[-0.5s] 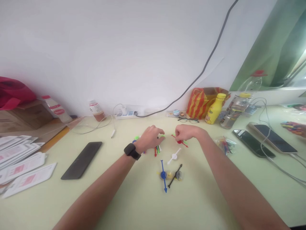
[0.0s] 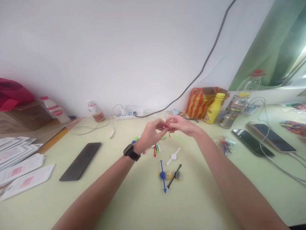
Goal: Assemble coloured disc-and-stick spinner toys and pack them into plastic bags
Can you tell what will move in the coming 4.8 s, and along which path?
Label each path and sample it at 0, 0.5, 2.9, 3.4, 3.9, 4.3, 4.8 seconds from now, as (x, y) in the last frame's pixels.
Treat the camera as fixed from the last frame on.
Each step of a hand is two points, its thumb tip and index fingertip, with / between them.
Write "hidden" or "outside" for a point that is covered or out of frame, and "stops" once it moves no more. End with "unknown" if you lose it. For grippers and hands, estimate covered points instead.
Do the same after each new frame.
red disc: (166, 127) hidden (170, 137) stops
red arrow stick: (168, 128) (178, 126) (181, 137) stops
white disc: (174, 157) (174, 157) (174, 157) (172, 146) (171, 136) (171, 128) hidden
white arrow stick: (174, 156) (174, 156) (174, 156) (172, 160) (172, 140) (172, 124) (175, 123)
left hand: (170, 129)/(169, 128) (173, 142)/(171, 143) unknown
right hand: (168, 128)/(168, 126) (178, 133)/(177, 130) (170, 136)/(168, 137) (177, 163)/(172, 159) unknown

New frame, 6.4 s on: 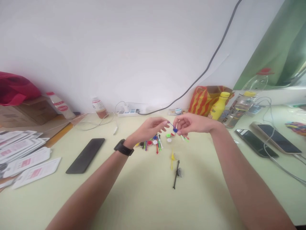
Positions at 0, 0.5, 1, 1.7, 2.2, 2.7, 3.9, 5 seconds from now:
red arrow stick: (185, 135) (185, 135) (185, 135) (184, 135) hidden hidden (180, 139) (179, 138)
blue disc: (175, 130) (169, 124) (176, 139) (174, 140) stops
blue arrow stick: (174, 127) (170, 125) (175, 131) (179, 135) (178, 140) (178, 140) (176, 139) (175, 139)
yellow disc: (173, 157) (173, 157) (173, 157) (173, 157) (173, 157) (173, 157) (173, 157) (172, 123)
yellow arrow stick: (172, 159) (172, 159) (172, 159) (172, 159) (172, 159) (172, 159) (172, 159) (171, 121)
left hand: (169, 125)/(171, 126) (172, 128)/(171, 126) (177, 142)/(178, 141) (174, 142)/(175, 143) (175, 142)/(177, 141) (171, 140)/(174, 139) (174, 140)/(177, 138) (170, 130)/(174, 122)
right hand: (178, 136)/(176, 131) (170, 127)/(170, 125) unknown

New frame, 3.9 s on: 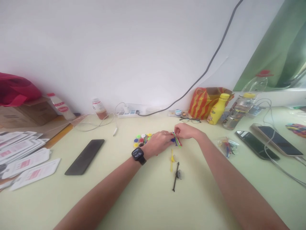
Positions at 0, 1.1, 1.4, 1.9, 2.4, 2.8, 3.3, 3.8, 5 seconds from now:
yellow disc: (173, 160) (171, 124) (169, 126) (168, 127) (169, 142) (166, 145) (166, 145) (166, 144) hidden
yellow arrow stick: (171, 161) (170, 123) (169, 123) (169, 124) (181, 131) (182, 138) stops
black disc: (178, 174) (178, 174) (178, 174) (178, 174) (178, 174) (178, 174) (173, 149) (163, 122) (173, 145)
black arrow stick: (176, 177) (176, 177) (176, 177) (176, 177) (176, 177) (176, 177) (174, 151) (164, 124) (186, 140)
left hand: (173, 141)/(177, 140) (169, 132)/(173, 123) (170, 133)/(174, 125) (169, 131)/(172, 128) (171, 147)/(171, 147) (174, 152)/(175, 149) (175, 155)/(178, 153) (166, 127)/(166, 122) (174, 147)/(175, 150)
right hand: (178, 137)/(176, 136) (166, 130)/(166, 127) (168, 131)/(165, 129) (168, 130)/(168, 127) (180, 132)/(178, 129) (179, 131)/(179, 129) (175, 128)/(175, 130) (165, 126)/(166, 124) (183, 136)/(181, 133)

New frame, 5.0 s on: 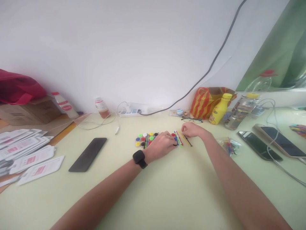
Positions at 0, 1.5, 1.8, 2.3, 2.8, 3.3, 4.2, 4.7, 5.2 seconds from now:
green arrow stick: (178, 139) hidden (175, 145) (174, 143) (172, 142) (172, 142) hidden hidden hidden
red disc: (173, 135) (169, 136) stops
white arrow stick: (179, 137) (173, 141) stops
black arrow stick: (187, 139) (174, 142) (174, 142) (174, 142) hidden hidden hidden hidden hidden
clear plastic bag: (229, 146) (229, 146) (229, 146) (229, 146) (229, 146) (229, 146) (216, 146) (216, 145) (208, 134)
left hand: (176, 146)/(176, 149) (175, 149)/(171, 139) (173, 149)/(170, 141) (174, 146)/(172, 140) (165, 134)/(165, 127) (141, 134)/(142, 129) (161, 142)/(160, 137) (148, 135)/(150, 131) (128, 127)/(131, 129)
right hand: (185, 136)/(183, 133) (173, 139)/(172, 136) (175, 141)/(172, 137) (175, 140)/(172, 137) (177, 131)/(176, 130) (232, 134)/(232, 135) (223, 141)/(220, 138) (218, 134)/(214, 131) (203, 124)/(196, 121)

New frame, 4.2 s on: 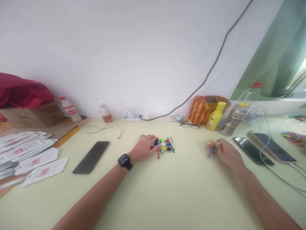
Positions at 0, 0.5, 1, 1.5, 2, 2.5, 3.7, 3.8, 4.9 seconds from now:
clear plastic bag: (210, 148) (207, 146) (198, 135) (200, 134) (197, 130) (194, 120) hidden hidden hidden
white disc: hidden hidden hidden hidden hidden (181, 150) (183, 141) (183, 138) (178, 138)
white arrow stick: hidden hidden hidden hidden hidden (182, 149) (184, 141) (185, 138) (187, 141)
red spinner toy: hidden hidden hidden (196, 136) (186, 145) (186, 145) hidden hidden hidden
blue spinner toy: hidden hidden hidden (200, 135) (214, 151) stops
green spinner toy: hidden hidden hidden (201, 131) (206, 156) stops
left hand: (162, 145)/(160, 142) (149, 138)/(151, 135) (130, 131)/(134, 133) (132, 132)/(135, 135) (133, 133)/(136, 136) (133, 133)/(136, 136) (187, 145)/(186, 142) (187, 144)/(185, 141) (182, 143)/(182, 140)
right hand: (220, 147)/(217, 143) (215, 139)/(212, 137) (200, 129)/(194, 126) (202, 124)/(196, 123) (211, 118)/(206, 119) (199, 117)/(197, 115) (188, 138)/(186, 138) (187, 138)/(185, 137) (189, 138)/(189, 134)

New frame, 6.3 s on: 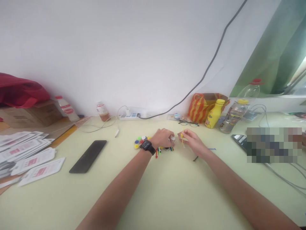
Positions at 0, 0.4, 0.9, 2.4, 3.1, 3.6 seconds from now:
yellow arrow stick: (183, 139) (186, 135) (183, 134) (192, 138) (185, 137) (185, 137)
left hand: (174, 146)/(174, 139) (174, 142)/(173, 140) (185, 139)/(186, 132) (181, 144)/(183, 141) (178, 142)/(181, 139) (181, 136)/(187, 132)
right hand: (181, 132)/(182, 137) (185, 131)/(186, 136) (184, 133)/(185, 134) (202, 141)/(203, 143) (193, 136)/(194, 138) (187, 133)/(187, 133)

